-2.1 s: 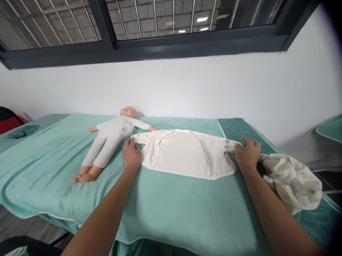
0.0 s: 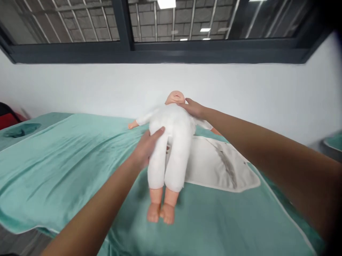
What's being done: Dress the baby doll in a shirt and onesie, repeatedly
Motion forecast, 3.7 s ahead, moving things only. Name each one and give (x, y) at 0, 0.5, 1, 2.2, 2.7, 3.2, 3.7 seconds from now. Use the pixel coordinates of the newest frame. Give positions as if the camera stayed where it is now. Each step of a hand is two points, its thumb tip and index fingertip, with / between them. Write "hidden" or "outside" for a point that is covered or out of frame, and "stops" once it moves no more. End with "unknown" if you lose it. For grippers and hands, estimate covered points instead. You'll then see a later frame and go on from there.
baby doll: (172, 127) (202, 149) (204, 153) (209, 149) stops
white printed baby shirt: (214, 164) (214, 164) (177, 156) hidden (180, 163) (181, 161) (182, 161)
right hand: (176, 105)/(182, 102) (205, 128)/(207, 124) (180, 135)/(180, 130) (172, 144)/(175, 142) (171, 144)/(177, 140) (184, 139)/(185, 135) (226, 140)/(227, 144)

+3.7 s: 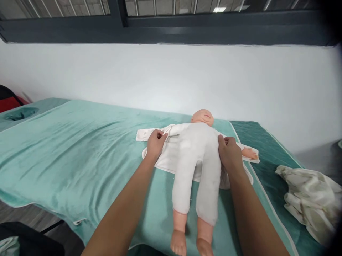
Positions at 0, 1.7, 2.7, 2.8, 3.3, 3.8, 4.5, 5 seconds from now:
baby doll: (199, 144) (196, 140) (190, 136) (187, 135) (188, 136) (185, 136) (190, 144) (190, 144)
white printed baby shirt: (171, 153) (185, 149) (214, 161) (213, 160) (219, 151) (215, 149) (208, 145) (195, 136)
left hand: (166, 134)/(163, 135) (198, 118)/(197, 121) (215, 134)/(220, 129) (212, 130)/(218, 126) (211, 132)/(215, 131) (209, 136)/(212, 132) (220, 124)/(213, 123) (193, 115)/(194, 114)
right hand: (220, 135)/(221, 138) (206, 134)/(205, 126) (254, 136)/(253, 135) (241, 138)/(242, 139) (249, 130)/(243, 136) unknown

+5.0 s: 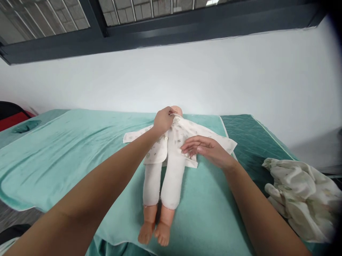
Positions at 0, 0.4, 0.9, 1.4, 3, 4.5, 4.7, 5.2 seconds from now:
white printed baby shirt: (179, 135) (168, 139) (168, 141) (170, 143) (170, 143) (172, 134) stops
left hand: (173, 115)/(175, 114) (150, 141)/(152, 140) (149, 171)/(150, 162) (154, 162)/(155, 155) (144, 157)/(147, 155) (128, 128)/(129, 128) (129, 126)/(124, 122) (161, 129)/(163, 122)
right hand: (195, 147)/(186, 142) (188, 145)/(184, 141) (187, 156)/(187, 153) (194, 168)/(194, 163) (202, 157)/(198, 151) (231, 129)/(231, 128) (217, 127)/(228, 120) (172, 138)/(169, 130)

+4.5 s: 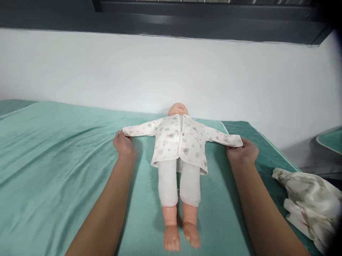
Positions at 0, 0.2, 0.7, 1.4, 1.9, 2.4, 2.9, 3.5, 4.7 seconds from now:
white printed baby shirt: (180, 140) (178, 140) (178, 140) (178, 140) (180, 140) (210, 150) (237, 182) stops
white printed baby onesie pants: (314, 205) (314, 205) (314, 205) (314, 205) (314, 205) (314, 205) (314, 205) (301, 212) (175, 226)
left hand: (124, 131)/(126, 131) (127, 129)/(121, 123) (170, 135)/(171, 127) (154, 166)/(156, 152) (159, 159)/(162, 150) (134, 142)/(139, 141) (142, 173)/(139, 178) outside/(182, 255) unknown
right hand: (241, 137)/(241, 136) (231, 135)/(242, 128) (186, 146)/(182, 138) (196, 170)/(198, 151) (202, 163)/(198, 157) (233, 149)/(229, 149) (254, 197)/(254, 194) (338, 209)/(341, 222) unknown

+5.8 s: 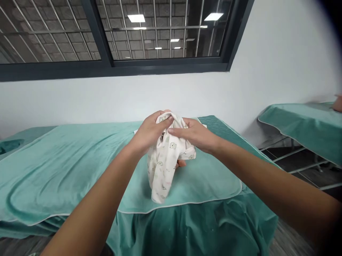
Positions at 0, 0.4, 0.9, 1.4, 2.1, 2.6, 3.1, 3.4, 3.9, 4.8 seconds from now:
baby doll: (181, 164) (181, 164) (181, 164) (181, 164) (181, 164) (174, 124) (171, 126) stops
white printed baby onesie pants: (167, 153) (179, 161) (180, 155) (175, 163) (181, 167) (175, 145) (171, 144) (169, 145) (170, 144) (169, 147)
left hand: (176, 116)/(175, 121) (182, 135)/(185, 130) (179, 140)/(183, 137) (178, 148)/(178, 149) (191, 156)/(191, 156) (180, 131)/(179, 131) (171, 134)/(170, 134) (167, 131)/(168, 134) (166, 130)/(168, 134) (168, 131)/(165, 132)
right hand: (171, 128)/(171, 128) (186, 123)/(179, 130) (186, 125)/(175, 128) (186, 149)/(185, 150) (193, 152)/(190, 150) (189, 134)/(187, 135) (177, 135)/(176, 130) (169, 134)/(172, 134) (175, 127)/(177, 130) (170, 139)/(173, 140)

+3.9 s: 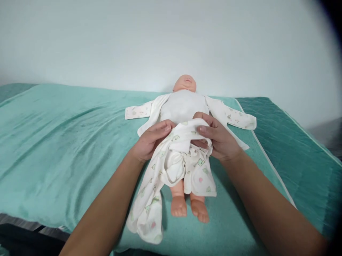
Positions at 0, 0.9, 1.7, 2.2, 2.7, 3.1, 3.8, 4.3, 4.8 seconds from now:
white printed baby onesie pants: (175, 162) (172, 169) (175, 158) (173, 161) (177, 162) (174, 163) (172, 161) (178, 157) (175, 162)
left hand: (172, 127)/(175, 133) (176, 130)/(169, 128) (177, 129)/(174, 124) (180, 128)/(179, 125) (189, 147)/(185, 131) (171, 121)/(167, 129) (174, 127)/(170, 131) (174, 127)/(176, 130) (168, 124)/(171, 132)
right hand: (196, 126)/(200, 131) (178, 153)/(183, 152) (181, 128)/(184, 130) (184, 133)/(187, 130) (185, 122)/(192, 129) (174, 160)/(165, 145) (178, 161)/(174, 153) (189, 125)/(183, 130) (181, 168)/(169, 151)

